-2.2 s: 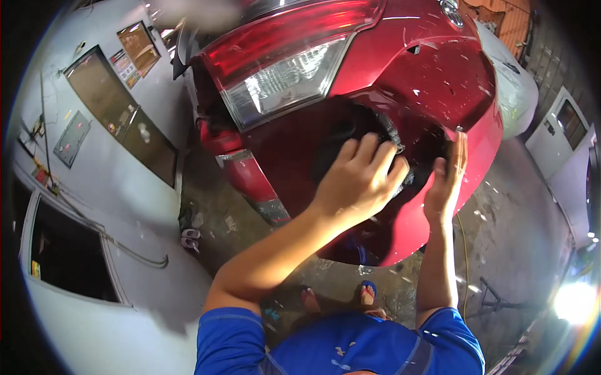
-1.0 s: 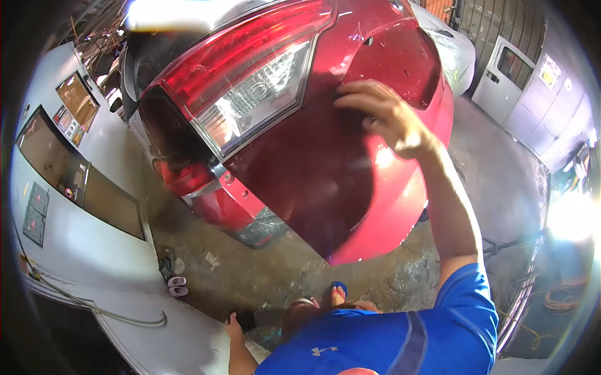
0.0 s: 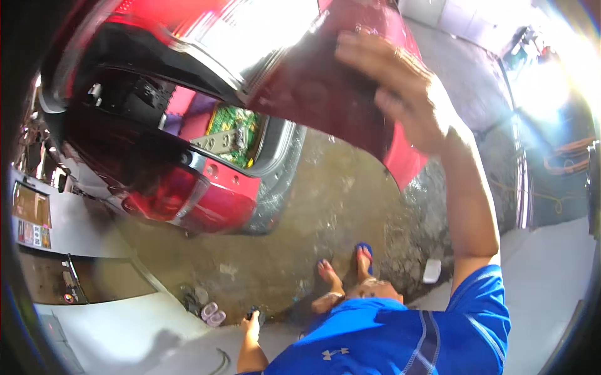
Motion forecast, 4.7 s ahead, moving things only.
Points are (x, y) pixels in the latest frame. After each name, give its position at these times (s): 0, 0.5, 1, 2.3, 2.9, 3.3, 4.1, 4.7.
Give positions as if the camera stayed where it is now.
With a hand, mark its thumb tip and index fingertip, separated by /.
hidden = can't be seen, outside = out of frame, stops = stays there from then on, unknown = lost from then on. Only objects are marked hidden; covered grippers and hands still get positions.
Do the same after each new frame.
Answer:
dark gray microfiber cloth: (254, 314) (263, 297) (279, 311) (270, 284) (277, 296) (270, 288) (273, 295) (276, 293)
black sanding block: (345, 68) (320, 84) (292, 105) (352, 57) (325, 67) (314, 73) (322, 76) (326, 53)
red car tailgate: (315, 47) (300, 8) (298, 5) (308, 9) (291, 5) (286, 2) outside outside
left hand: (258, 314)/(252, 318) (270, 296)/(263, 298) (283, 307)/(275, 311) (274, 285)/(269, 290) (280, 290)/(273, 296) (273, 285)/(268, 288) (275, 291)/(273, 294) (281, 285)/(277, 289)
right hand: (368, 104)/(328, 63) (322, 122)/(288, 98) (315, 106)/(285, 81) (316, 71)/(325, 55) (294, 75)/(306, 65) (281, 94)/(296, 79) (299, 78)/(315, 64) (290, 67)/(306, 57)

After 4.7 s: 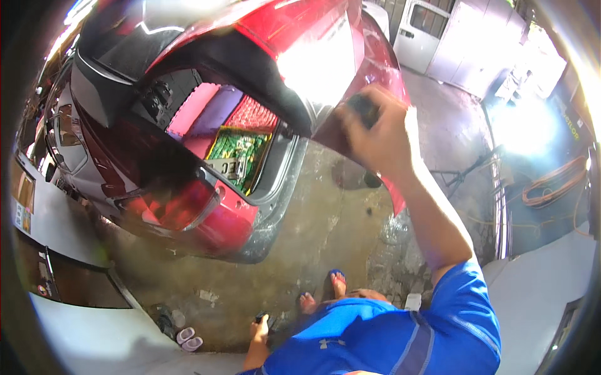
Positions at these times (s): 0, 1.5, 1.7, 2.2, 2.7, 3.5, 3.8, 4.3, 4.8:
dark gray microfiber cloth: (263, 320) (265, 322) (268, 326) (269, 325) (270, 330) (260, 320) (251, 307) (243, 335) (234, 286)
black sanding block: (362, 111) (380, 187) (374, 131) (381, 115) (385, 105) (388, 89) (448, 114) (421, 104) (395, 95)
red car tailgate: (349, 56) (360, 76) (358, 78) (359, 75) (364, 73) (358, 73) (342, 74) (337, 64) (352, 71)
left hand: (269, 312)/(264, 317) (270, 320)/(262, 324) (274, 321)/(266, 326) (275, 323)/(268, 326) (273, 328)/(265, 332) (267, 319)/(258, 323) (260, 307)/(251, 309) (258, 326)/(248, 328) (242, 291)/(230, 291)
right hand: (336, 116)/(347, 111) (375, 221)/(352, 179) (361, 166)/(347, 121) (382, 140)/(358, 113) (375, 137)/(351, 110) (378, 107)/(372, 78) (426, 124)/(428, 106) (359, 114)/(358, 82) (382, 108)/(382, 86)

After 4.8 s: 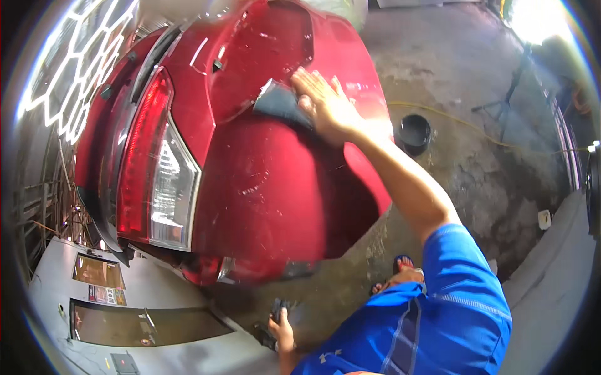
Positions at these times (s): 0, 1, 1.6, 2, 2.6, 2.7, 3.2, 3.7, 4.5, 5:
dark gray microfiber cloth: (280, 310) (193, 229) (232, 265) (264, 320) (210, 316) (200, 259) (219, 143) (229, 153) (235, 142) (237, 142)
black sanding block: (299, 103) (298, 100) (294, 118) (222, 233) (280, 190) (355, 134) (278, 193) (340, 179) (382, 188) (380, 185)
red car tailgate: (235, 122) (236, 117) (223, 138) (213, 145) (225, 137) (243, 115) (260, 119) (273, 117) (290, 118) (291, 119)
left hand: (284, 314)/(279, 315) (201, 248)/(181, 243) (251, 273)/(228, 264) (260, 317)/(259, 316) (200, 326)/(184, 299) (187, 259)/(166, 231) (228, 127)/(210, 116) (231, 166)/(216, 133) (246, 158)/(232, 122) (248, 159)/(234, 122)
right hand: (288, 132)/(280, 104) (274, 172)/(264, 134) (283, 145)/(277, 111) (240, 214)/(216, 183) (294, 184)/(288, 148) (327, 161)/(329, 133) (278, 210)/(269, 171) (340, 202)/(339, 168) (362, 207)/(375, 177) (359, 207)/(375, 176)

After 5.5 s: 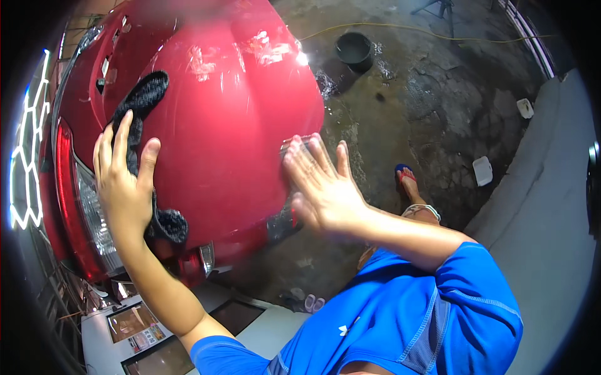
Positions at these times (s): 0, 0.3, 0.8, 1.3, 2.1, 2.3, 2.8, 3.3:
dark gray microfiber cloth: (137, 136) (142, 133) (142, 129) (139, 140) (140, 138) (147, 171) (155, 171) (153, 172)
black sanding block: (300, 159) (308, 150) (294, 176) (213, 189) (249, 38) (230, 122) (217, 78) outside
red car tailgate: (174, 103) (177, 115) (175, 110) (151, 123) (151, 87) (149, 89) (144, 91) (136, 99)
left hand: (156, 140)/(128, 113) (158, 128)/(128, 101) (162, 125)/(130, 99) (152, 129)/(125, 120) (151, 139)/(131, 114) (152, 169)/(135, 168) (172, 158)/(144, 168) (162, 169)/(139, 153)
right hand: (296, 192)/(297, 146) (291, 169)/(303, 128) (280, 204)/(290, 153) (236, 243)/(208, 196) (231, 75)/(233, 43) (228, 161)/(213, 111) (236, 101)/(211, 74) outside

